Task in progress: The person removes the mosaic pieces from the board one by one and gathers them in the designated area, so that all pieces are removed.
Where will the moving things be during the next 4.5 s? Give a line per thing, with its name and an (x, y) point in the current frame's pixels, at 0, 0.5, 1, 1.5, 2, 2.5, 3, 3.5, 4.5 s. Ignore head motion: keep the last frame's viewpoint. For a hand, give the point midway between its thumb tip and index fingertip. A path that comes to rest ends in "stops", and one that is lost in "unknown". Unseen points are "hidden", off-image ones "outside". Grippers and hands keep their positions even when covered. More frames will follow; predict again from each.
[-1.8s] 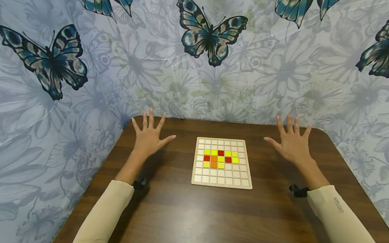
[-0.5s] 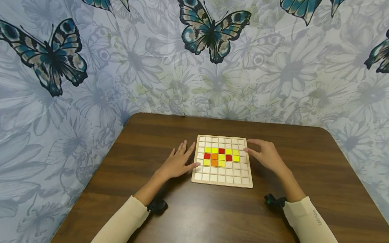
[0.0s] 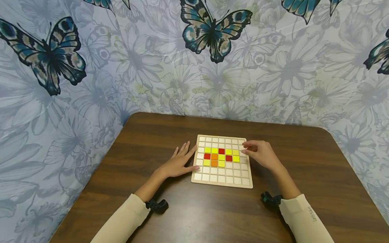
yellow square tile: (236, 153) (236, 153) (236, 153) (236, 153) (236, 153) (236, 153) (235, 153) (235, 153) (245, 148)

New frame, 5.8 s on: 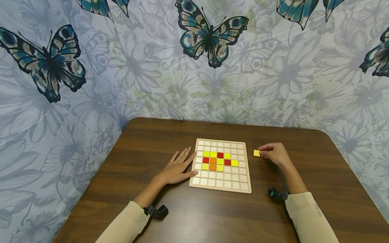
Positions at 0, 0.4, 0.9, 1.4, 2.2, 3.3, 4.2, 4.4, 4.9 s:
right hand: (254, 151) (254, 151) (249, 148) (241, 153) (233, 161) (233, 162) (233, 161) (233, 161) (235, 157)

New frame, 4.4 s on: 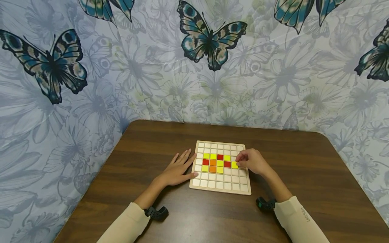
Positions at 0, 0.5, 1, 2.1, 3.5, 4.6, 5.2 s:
yellow square tile: (235, 165) (237, 162) (243, 157) (255, 150) (261, 154) stops
right hand: (232, 163) (234, 159) (239, 155) (252, 148) (258, 152) (259, 150) (247, 148)

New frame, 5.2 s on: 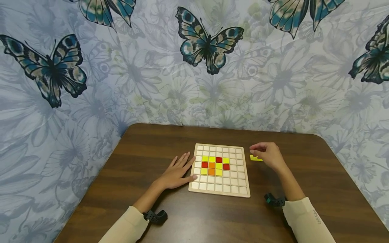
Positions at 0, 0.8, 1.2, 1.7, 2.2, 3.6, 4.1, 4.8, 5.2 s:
yellow square tile: (226, 161) (226, 161) (226, 161) (226, 161) (226, 161) (239, 156) (247, 153) (256, 152) (260, 153)
right hand: (246, 150) (229, 159) (224, 160) (224, 160) (223, 159) (235, 153) (244, 149) (253, 148) (257, 150)

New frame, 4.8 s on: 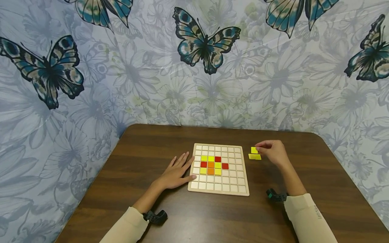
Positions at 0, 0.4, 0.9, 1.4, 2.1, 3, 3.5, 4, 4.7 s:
yellow square tile: (254, 151) (258, 152) (263, 153) (264, 156) stops
right hand: (251, 147) (255, 148) (259, 150) (261, 152) (260, 152) (255, 149) (239, 152) (226, 162) (223, 166)

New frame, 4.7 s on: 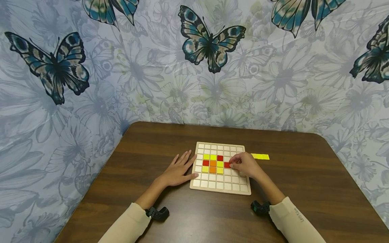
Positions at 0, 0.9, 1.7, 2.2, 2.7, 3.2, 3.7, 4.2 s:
red square tile: (227, 165) (228, 164) (243, 151) (251, 148) (259, 148) (265, 150) (270, 152) (273, 155)
right hand: (225, 165) (225, 162) (240, 149) (249, 146) (257, 145) (262, 147) (267, 149) (269, 152)

